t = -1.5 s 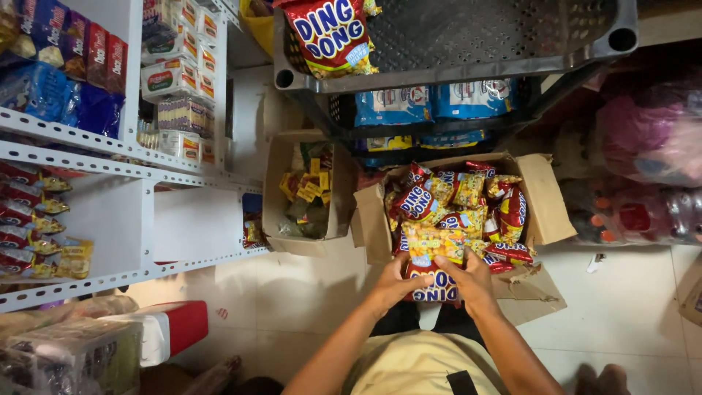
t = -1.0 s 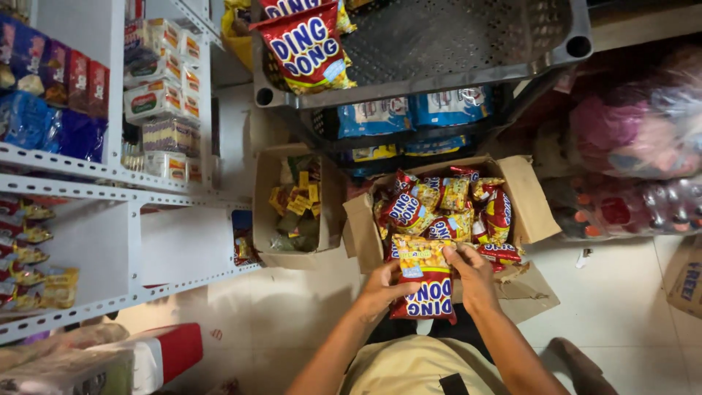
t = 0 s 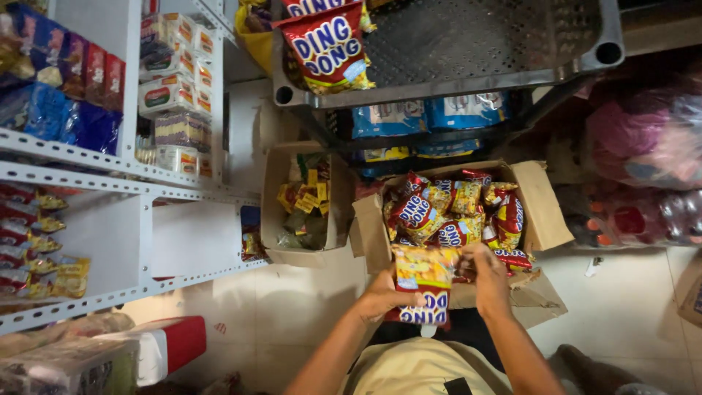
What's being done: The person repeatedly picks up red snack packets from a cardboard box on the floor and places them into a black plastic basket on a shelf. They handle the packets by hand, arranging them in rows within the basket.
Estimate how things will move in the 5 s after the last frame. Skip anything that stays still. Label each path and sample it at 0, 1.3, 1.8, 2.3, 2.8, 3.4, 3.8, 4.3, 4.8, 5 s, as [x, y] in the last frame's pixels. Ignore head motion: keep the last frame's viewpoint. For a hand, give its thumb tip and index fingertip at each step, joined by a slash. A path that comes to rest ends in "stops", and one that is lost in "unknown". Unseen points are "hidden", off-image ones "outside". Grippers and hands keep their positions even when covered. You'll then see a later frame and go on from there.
red Ding Dong snack packet: [422, 285] [404, 209] [445, 100] outside outside outside outside stops
left hand: [422, 300]/[423, 269] [401, 241]/[380, 200] [430, 134]/[401, 102] outside outside [379, 3]/[343, 11] [439, 28]/outside [411, 231]/[411, 219] [426, 290]/[420, 281] [429, 291]/[425, 284]
right hand: [475, 246]/[465, 251] [414, 209]/[411, 175] [462, 137]/[466, 103] outside outside outside outside [471, 220]/[463, 208] [408, 212]/[388, 192] [411, 217]/[393, 203]

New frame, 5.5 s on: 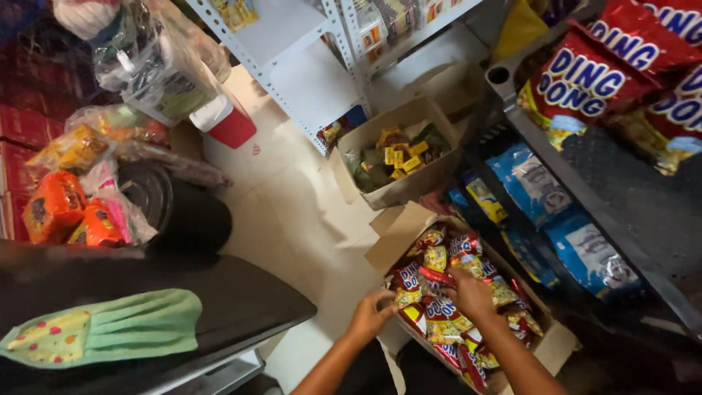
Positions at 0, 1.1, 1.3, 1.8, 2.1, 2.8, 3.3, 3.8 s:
red Ding Dong snack packet: [441, 283] [450, 308] [452, 308] [460, 294] [455, 290] [470, 291] [672, 197] outside
left hand: [398, 309]/[394, 294] [440, 345]/[440, 290] [440, 346]/[441, 292] [437, 321]/[439, 297] [431, 312]/[438, 300] [452, 300]/[455, 287] [623, 206]/[627, 179] [668, 137]/[659, 128]
right hand: [442, 289]/[450, 269] [491, 288]/[479, 288] [499, 283]/[483, 285] [469, 304]/[469, 289] [476, 298]/[470, 290] [484, 305]/[488, 307] [675, 243]/[675, 232] [701, 165]/outside

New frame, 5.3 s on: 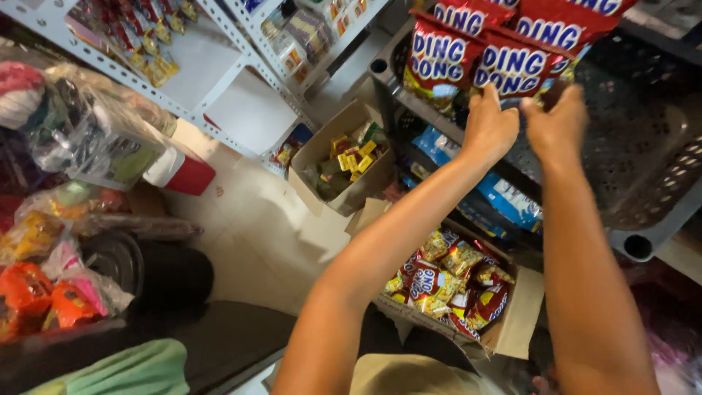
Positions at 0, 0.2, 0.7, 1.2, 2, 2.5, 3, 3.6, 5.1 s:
red Ding Dong snack packet: [513, 71] [504, 84] stops
red Ding Dong snack packet: [424, 242] [424, 242] [424, 242] [422, 235] [387, 289] [379, 294] [385, 298] [383, 304] [393, 282]
left hand: [514, 106]/[493, 82] [497, 125]/[496, 88] [388, 258]/[391, 248] [390, 291]/[392, 286] [352, 283]/[375, 278] [368, 294]/[363, 276] [375, 295]/[369, 278] [353, 287]/[356, 282] [374, 305]/[372, 285]
right hand: [526, 100]/[551, 85] [530, 124]/[552, 97] [432, 254]/[435, 240] [432, 259]/[435, 249] [431, 301]/[435, 305] [428, 307]/[429, 301] [389, 312]/[397, 286] [391, 317]/[397, 287] [406, 285]/[403, 275]

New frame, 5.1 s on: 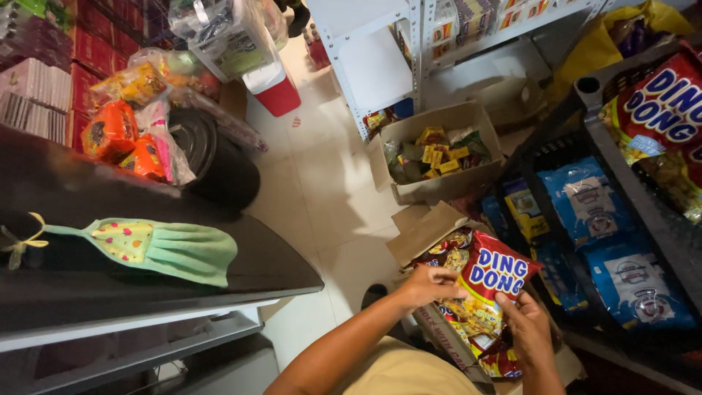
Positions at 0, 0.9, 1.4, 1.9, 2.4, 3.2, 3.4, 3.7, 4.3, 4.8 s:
red Ding Dong snack packet: [490, 285] [491, 293] [609, 236] outside outside [688, 194] stops
red Ding Dong snack packet: [473, 313] [473, 313] [473, 313] [473, 313] [473, 313] [473, 313] [473, 313] [473, 313] [473, 313] [456, 317]
left hand: [462, 295]/[459, 277] [472, 293]/[467, 291] [571, 236]/[575, 227] outside [674, 176]/[681, 158] [633, 181]/[657, 162] [581, 204]/[596, 185] [493, 264]/[499, 255] [433, 304]/[435, 298] [423, 319]/[426, 313]
right hand: [500, 295]/[498, 286] [516, 303]/[507, 306] [637, 268]/[626, 264] outside [698, 208]/outside outside [686, 268]/outside [550, 296]/[553, 287] [479, 331]/[479, 327] [465, 328]/[481, 304]

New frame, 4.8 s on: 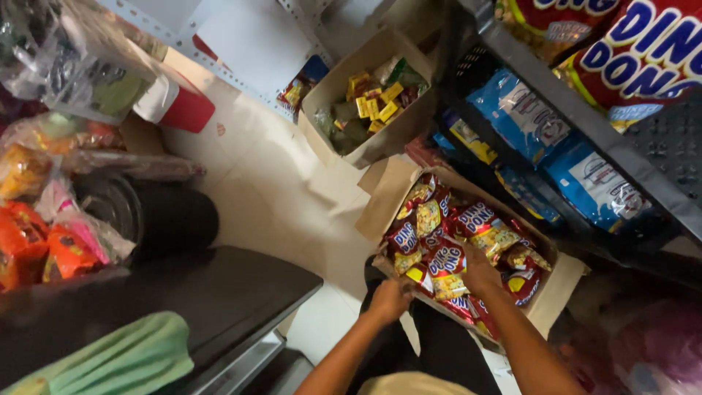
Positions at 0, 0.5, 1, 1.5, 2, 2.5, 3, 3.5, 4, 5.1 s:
red Ding Dong snack packet: [448, 267] [446, 257] [458, 258] [470, 281] [453, 316] [469, 339] [480, 351] [481, 347] [469, 318] outside
left hand: [412, 296]/[414, 286] [417, 300]/[418, 290] [420, 305]/[421, 295] [425, 271]/[421, 253] [454, 306]/[444, 280] [472, 338]/[462, 298] [480, 347]/[467, 298] [478, 358]/[461, 298] [469, 327]/[458, 283] outside
right hand: [460, 274]/[466, 242] [458, 280]/[468, 248] [474, 277]/[474, 259] [487, 305]/[487, 282] [481, 311]/[489, 276] [475, 290]/[490, 269] [510, 285]/[501, 285] [526, 272]/[516, 285] [489, 300]/[484, 287] outside

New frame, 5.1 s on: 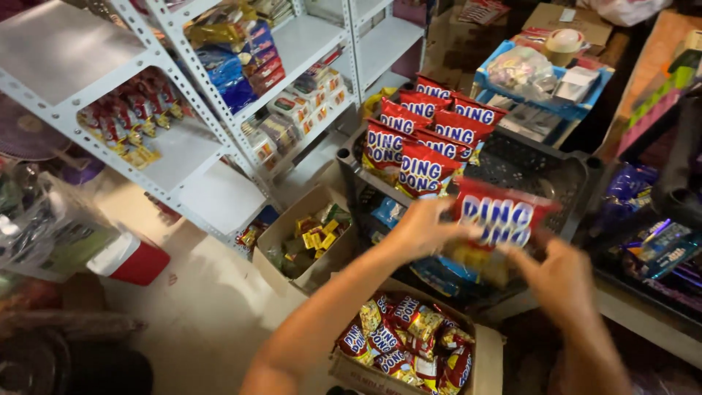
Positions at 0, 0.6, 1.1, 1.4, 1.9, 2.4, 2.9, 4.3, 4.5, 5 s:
red Ding Dong snack packet: [494, 227] [535, 147] [519, 139] [519, 140] [518, 140] [515, 146] [515, 146] hidden hidden hidden
red Ding Dong snack packet: [417, 317] [417, 317] [417, 317] [417, 317] [417, 317] hidden hidden [425, 329] [413, 333] [373, 363]
left hand: [476, 234]/[475, 214] [525, 149]/[510, 139] [510, 172]/[485, 145] [509, 174]/[485, 144] [506, 178]/[481, 150] [519, 188]/[520, 171] [422, 267]/[430, 263] outside/[360, 393] [361, 378]/[363, 379] [355, 348]/[356, 342]
right hand: [501, 250]/[520, 241] [533, 162]/[548, 162] [523, 153]/[534, 154] [516, 165]/[520, 163] [520, 170]/[523, 163] [523, 176]/[529, 170] [438, 266]/[434, 257] [420, 342]/[418, 342] [407, 355]/[404, 351] outside

